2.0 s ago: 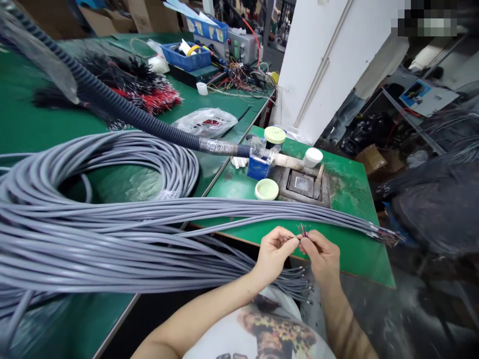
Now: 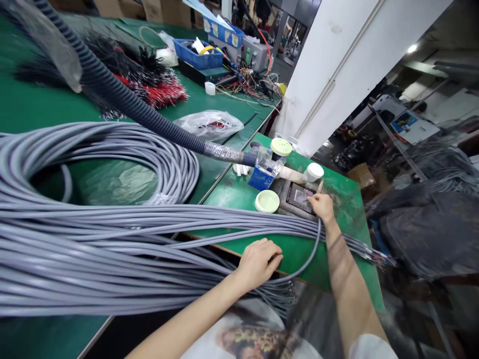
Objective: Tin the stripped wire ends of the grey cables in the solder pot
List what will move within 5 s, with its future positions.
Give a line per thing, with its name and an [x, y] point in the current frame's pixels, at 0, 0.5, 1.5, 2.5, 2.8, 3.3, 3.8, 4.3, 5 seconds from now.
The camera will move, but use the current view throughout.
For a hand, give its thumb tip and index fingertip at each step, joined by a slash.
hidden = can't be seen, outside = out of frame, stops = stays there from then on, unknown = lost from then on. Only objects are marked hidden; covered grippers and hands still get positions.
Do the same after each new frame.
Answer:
grey cable with stripped wire ends: [319, 231] [317, 233] [320, 232] [322, 232] [319, 251] [305, 254] [303, 268] [298, 302] [288, 301]
left hand: [280, 256]/[281, 257] [281, 257]/[281, 257] [280, 257]/[280, 257] [281, 256]/[281, 255] [285, 253]/[285, 254] [289, 243]/[287, 241] [291, 253]/[291, 239] [305, 283]/[305, 292] [292, 280]/[293, 287]
right hand: [309, 197]/[310, 203] [297, 196]/[299, 204] [300, 194]/[302, 198] [310, 197]/[311, 203] [309, 216]/[308, 224] [298, 248]/[292, 248] [301, 262]/[301, 240] [298, 264]/[295, 269] [288, 259]/[284, 260]

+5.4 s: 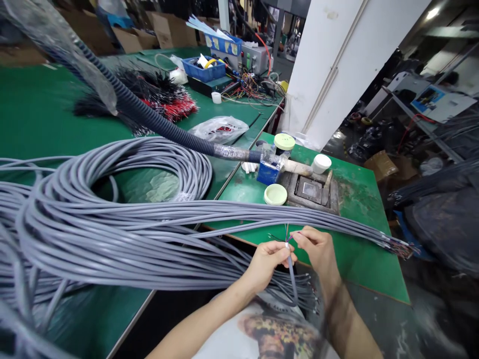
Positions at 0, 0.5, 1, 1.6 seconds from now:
grey cable with stripped wire ends: [292, 273] [284, 262] [287, 260] [333, 201]
left hand: [290, 250]/[293, 251] [280, 234]/[284, 236] [280, 230]/[285, 234] [289, 330]/[305, 323]
right hand: [294, 235]/[292, 241] [297, 253]/[285, 243] [290, 254]/[278, 247] [293, 178]/[290, 180]

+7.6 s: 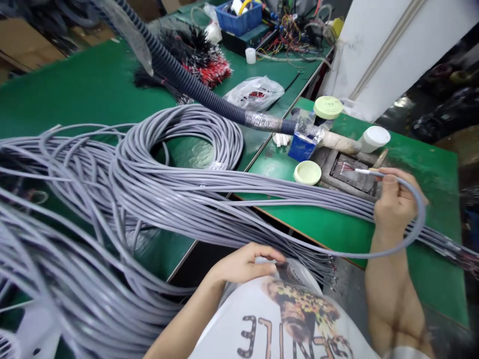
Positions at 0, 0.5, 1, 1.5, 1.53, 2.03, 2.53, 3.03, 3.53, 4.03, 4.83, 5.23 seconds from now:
grey cable with stripped wire ends: hidden [377, 205] [361, 202] [407, 209] [406, 208] [384, 204] [345, 230] [343, 254] [345, 259] [343, 258] [352, 253] [374, 255]
left hand: [276, 267]/[286, 263] [332, 248]/[337, 234] [320, 245]/[325, 237] [310, 240]/[319, 231] [309, 239]/[319, 230] [308, 237]/[319, 229] [330, 225]/[339, 222] [342, 242]/[341, 250] [346, 248]/[345, 250] [341, 231]/[335, 233] [338, 231]/[336, 237] [345, 238]/[345, 237]

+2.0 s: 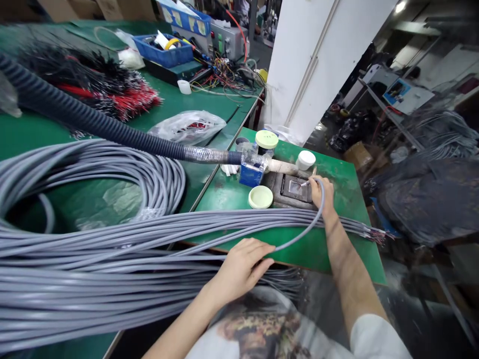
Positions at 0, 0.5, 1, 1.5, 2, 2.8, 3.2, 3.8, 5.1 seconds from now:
grey cable with stripped wire ends: [320, 211] [297, 244] [301, 266] [303, 270] [302, 270] [306, 263] [321, 257] [322, 224] [341, 257]
left hand: [270, 263]/[278, 251] [286, 244]/[292, 238] [298, 256]/[299, 263] [301, 261]/[301, 262] [294, 246]/[291, 249] [293, 247]/[293, 253] [299, 251]/[300, 249] [291, 258]/[292, 253] [290, 259]/[293, 254]
right hand: [312, 179]/[309, 179] [297, 256]/[295, 247] [299, 271]/[293, 264] [300, 268]/[295, 274] [293, 269]/[293, 260] [298, 247]/[297, 250] [312, 224]/[311, 228] [303, 188]/[304, 190] [323, 226]/[327, 239]

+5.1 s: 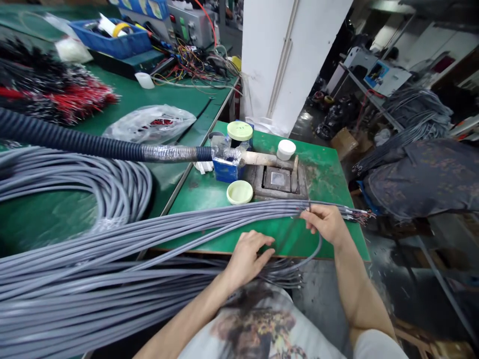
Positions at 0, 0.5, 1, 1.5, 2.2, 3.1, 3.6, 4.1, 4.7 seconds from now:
grey cable with stripped wire ends: [320, 241] [318, 249] [308, 248] [305, 249] hidden hidden hidden hidden hidden
grey cable with stripped wire ends: hidden hidden hidden hidden hidden [334, 245] [302, 267] [299, 265] [296, 266]
left hand: [273, 250]/[276, 245] [276, 249]/[277, 244] [289, 245]/[289, 235] [289, 246]/[289, 240] [279, 222]/[278, 221] [289, 247]/[291, 231] [299, 254]/[295, 257] [283, 241]/[278, 245] [289, 241]/[286, 245]
right hand: [301, 213]/[307, 226] [305, 225]/[305, 242] [297, 237]/[298, 253] [293, 236]/[294, 249] [302, 275]/[292, 272] [329, 252]/[321, 240] [298, 268]/[294, 274] [291, 265]/[286, 269] [291, 263]/[286, 274]

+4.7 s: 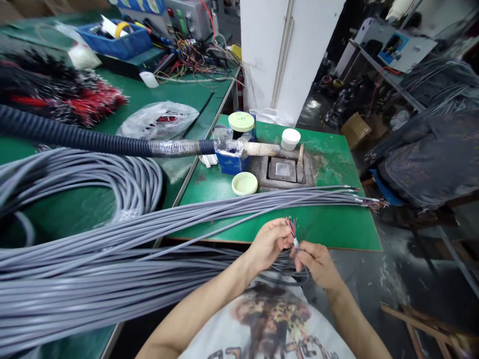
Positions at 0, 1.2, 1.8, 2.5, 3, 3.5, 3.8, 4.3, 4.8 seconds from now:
grey cable with stripped wire ends: [301, 253] [297, 251] [300, 250] [311, 210] [295, 225] [318, 210] [317, 213] [315, 212] [300, 222]
left hand: [293, 229]/[291, 234] [290, 230]/[288, 231] [292, 228]/[287, 231] [264, 217]/[264, 220] [274, 230]/[276, 233] stops
right hand: [297, 251]/[292, 261] [293, 249]/[289, 260] [290, 241]/[288, 226] [285, 196]/[289, 206] [246, 180]/[252, 181] [290, 163]/[295, 169] [292, 166]/[296, 172] [291, 167]/[294, 172] [253, 176]/[259, 180]

